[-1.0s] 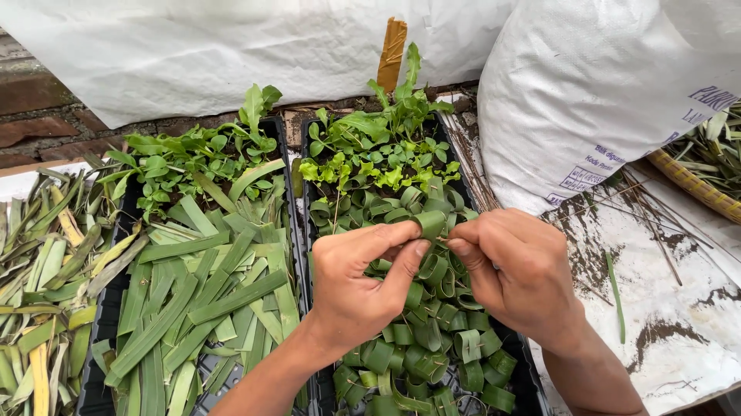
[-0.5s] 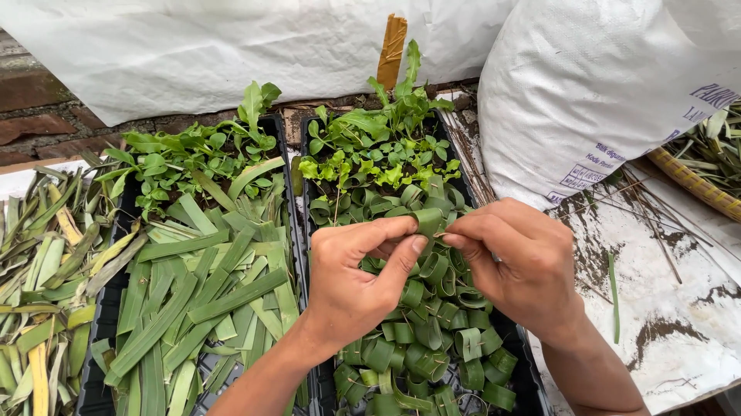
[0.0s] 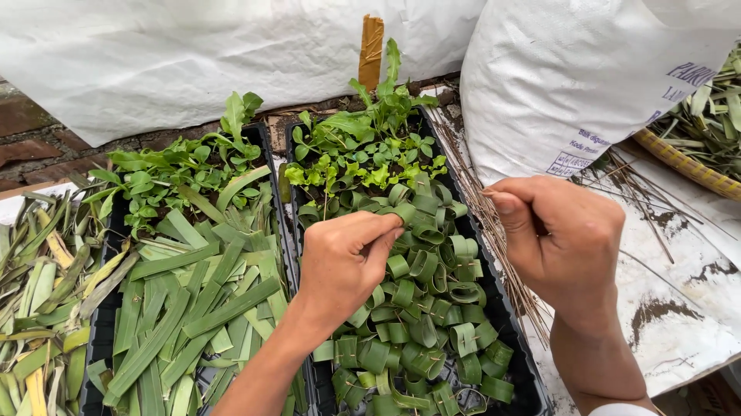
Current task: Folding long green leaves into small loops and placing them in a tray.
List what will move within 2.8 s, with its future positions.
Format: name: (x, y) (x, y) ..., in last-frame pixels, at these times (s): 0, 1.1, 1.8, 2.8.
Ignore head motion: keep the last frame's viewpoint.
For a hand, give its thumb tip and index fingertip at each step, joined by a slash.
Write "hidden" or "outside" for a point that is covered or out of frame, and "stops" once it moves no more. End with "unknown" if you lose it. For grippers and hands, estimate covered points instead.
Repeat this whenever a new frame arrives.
thin wooden pin stick: (486, 193) (453, 209) (396, 301) (394, 288)
left hand: (398, 230)/(403, 223) (265, 268)/(270, 247) (380, 304)/(381, 303) (375, 297)/(371, 269)
right hand: (495, 197)/(487, 195) (473, 206)/(461, 203) (411, 303)/(405, 295) (417, 296)/(416, 289)

